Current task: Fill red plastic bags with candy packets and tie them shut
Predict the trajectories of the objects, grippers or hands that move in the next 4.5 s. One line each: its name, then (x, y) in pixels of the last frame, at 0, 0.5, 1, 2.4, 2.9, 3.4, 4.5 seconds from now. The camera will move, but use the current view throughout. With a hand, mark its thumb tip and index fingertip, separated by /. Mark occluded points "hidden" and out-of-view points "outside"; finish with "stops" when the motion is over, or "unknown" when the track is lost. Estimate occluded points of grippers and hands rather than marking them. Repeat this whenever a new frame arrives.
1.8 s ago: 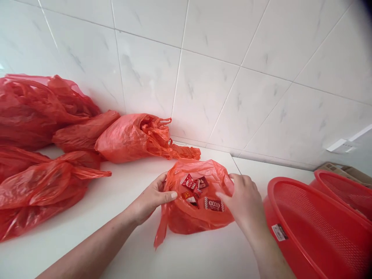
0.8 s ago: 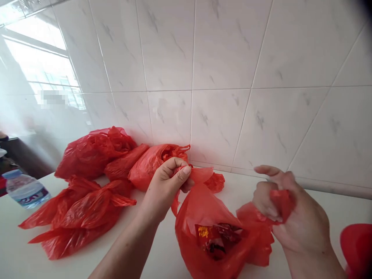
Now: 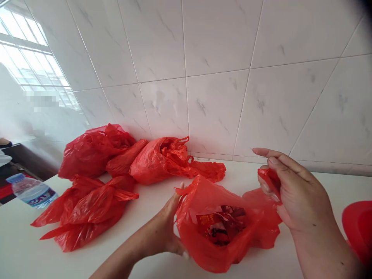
red plastic bag: (221, 226) (230, 230) (222, 230) (228, 231) (232, 231) (234, 224) (230, 227)
left hand: (190, 256)/(189, 190) (212, 191)/(215, 194) (211, 195)/(206, 180) (213, 197)/(208, 200) (207, 202)/(213, 209) (206, 213)/(213, 223) (200, 245)/(204, 255)
right hand: (266, 157)/(256, 151) (224, 197)/(216, 175) (208, 190)/(207, 198) (222, 201)/(211, 188) (224, 204)/(208, 195) (229, 183)/(226, 177) (231, 189)/(230, 194)

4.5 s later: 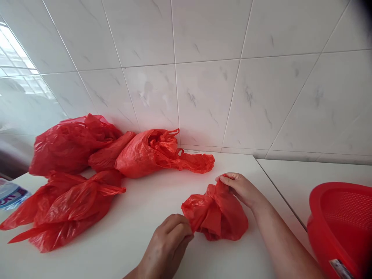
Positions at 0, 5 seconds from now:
red plastic bag: (216, 213) (96, 217)
left hand: (188, 232)/(191, 241) (176, 195)/(177, 193)

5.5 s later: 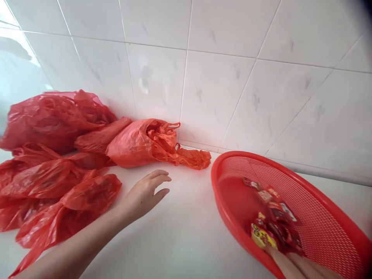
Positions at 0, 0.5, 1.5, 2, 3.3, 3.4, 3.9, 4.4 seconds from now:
red plastic bag: (194, 159) (196, 161) (198, 208) (208, 200) (203, 201) (202, 208) (207, 209) (201, 206)
red plastic colander basket: hidden (310, 192) (300, 191) stops
bunch of candy packets: hidden (293, 186) (298, 192) stops
left hand: (166, 188)/(171, 182) (188, 171)/(194, 169) (178, 218)/(178, 193) (170, 188)/(170, 189) (170, 185)/(188, 174) (164, 188)/(187, 178) (182, 206)/(192, 201) (175, 217)/(182, 218)

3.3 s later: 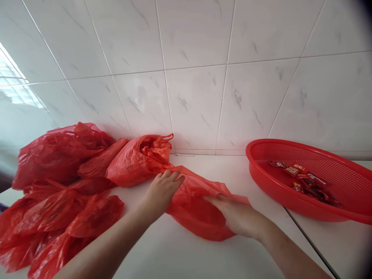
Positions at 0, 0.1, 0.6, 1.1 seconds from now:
red plastic bag: (203, 208) (203, 215) (208, 216) (200, 214)
left hand: (168, 197)/(186, 183) (164, 201)/(185, 187) (181, 217)/(191, 210) (176, 229)/(183, 230)
right hand: (220, 222)/(204, 199) (227, 226)/(208, 206) (224, 187)/(223, 190) (214, 193)/(214, 186)

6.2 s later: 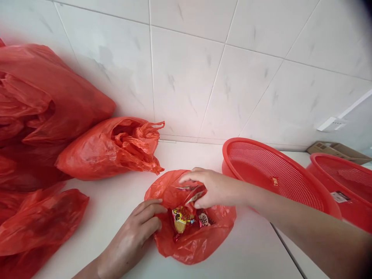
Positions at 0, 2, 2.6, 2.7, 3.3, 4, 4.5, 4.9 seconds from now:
red plastic bag: (191, 219) (190, 215) (190, 220) (192, 221) (193, 224) (200, 197) (196, 219) (208, 242)
left hand: (160, 225)/(157, 235) (160, 225)/(160, 234) (159, 228)/(159, 237) (155, 224)/(160, 234) (146, 238)/(158, 237) (134, 173)/(122, 178) (143, 164)/(134, 169) (198, 218)/(203, 195)

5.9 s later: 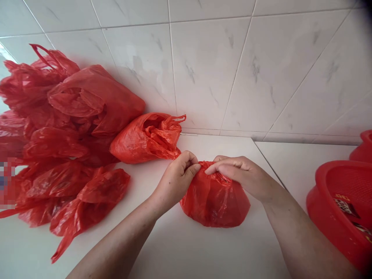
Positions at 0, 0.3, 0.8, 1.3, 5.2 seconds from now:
red plastic bag: (215, 198) (216, 189) (231, 183) (215, 197) (105, 209)
left hand: (196, 165)/(194, 171) (208, 155)/(204, 161) (235, 140)/(235, 146) (181, 211)/(180, 215) (113, 132)/(119, 135)
right hand: (218, 167)/(207, 175) (224, 157)/(216, 150) (262, 142)/(255, 125) (230, 164)/(226, 160) (212, 167)/(210, 167)

